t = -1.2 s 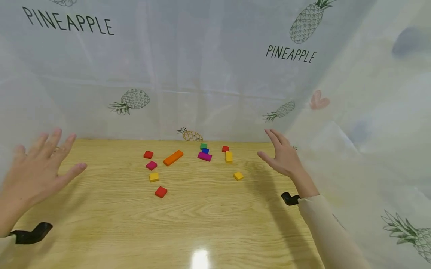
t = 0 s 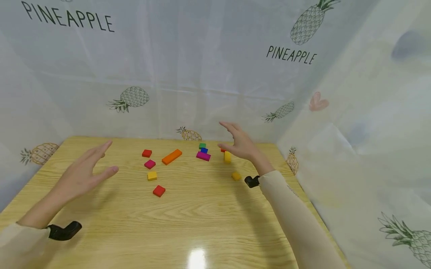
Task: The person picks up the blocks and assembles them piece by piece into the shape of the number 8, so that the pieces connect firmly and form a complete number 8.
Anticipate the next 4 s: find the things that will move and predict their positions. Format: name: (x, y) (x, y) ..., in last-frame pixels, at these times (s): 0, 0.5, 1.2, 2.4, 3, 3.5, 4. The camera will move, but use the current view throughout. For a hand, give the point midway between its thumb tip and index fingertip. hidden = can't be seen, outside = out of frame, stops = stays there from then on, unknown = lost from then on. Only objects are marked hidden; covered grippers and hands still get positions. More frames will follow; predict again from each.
left hand: (110, 156) (122, 159) (134, 163) (146, 172) (148, 174) stops
right hand: (219, 133) (202, 136) (188, 144) (176, 152) stops

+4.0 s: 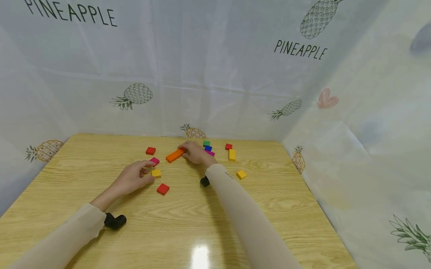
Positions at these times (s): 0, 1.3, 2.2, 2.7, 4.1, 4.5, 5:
long orange block: (176, 155) (176, 155) (182, 154) (194, 160) (197, 175) stops
right hand: (179, 152) (179, 153) (187, 154) (199, 161) (203, 178) stops

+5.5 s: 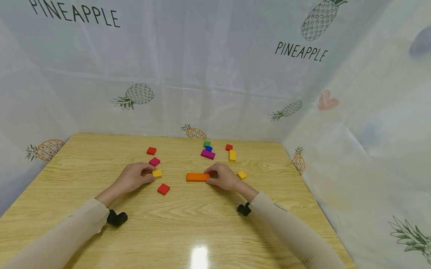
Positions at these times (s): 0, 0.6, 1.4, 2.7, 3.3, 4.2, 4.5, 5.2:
yellow square block: (157, 173) (158, 173) (173, 164) (184, 169) stops
left hand: (154, 176) (155, 175) (170, 166) (181, 171) stops

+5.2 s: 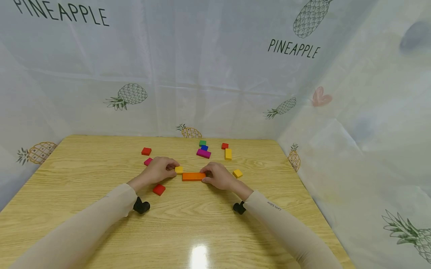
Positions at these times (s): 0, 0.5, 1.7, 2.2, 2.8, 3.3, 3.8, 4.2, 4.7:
left hand: (177, 171) (174, 169) (154, 190) (156, 192) (156, 192) (158, 193) (157, 193) (157, 193) (162, 191)

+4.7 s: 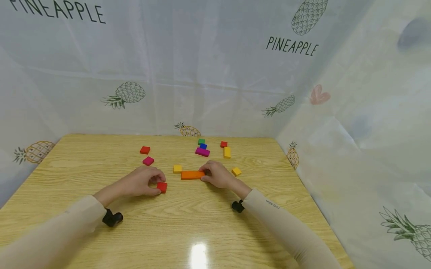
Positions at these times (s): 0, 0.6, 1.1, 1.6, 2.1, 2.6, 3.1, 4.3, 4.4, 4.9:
red square block: (162, 188) (166, 184) (171, 183) (175, 183) stops
left hand: (160, 190) (165, 188) (170, 187) (174, 187) stops

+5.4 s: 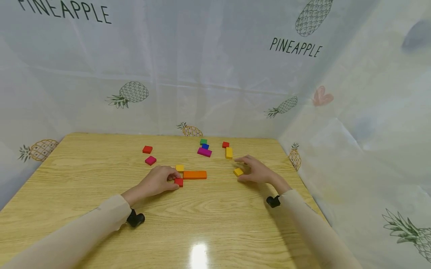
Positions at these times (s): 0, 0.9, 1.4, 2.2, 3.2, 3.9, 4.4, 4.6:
yellow square block: (238, 172) (238, 172) (236, 171) (219, 168) (209, 167) stops
right hand: (238, 171) (241, 173) (239, 172) (221, 170) (211, 168) stops

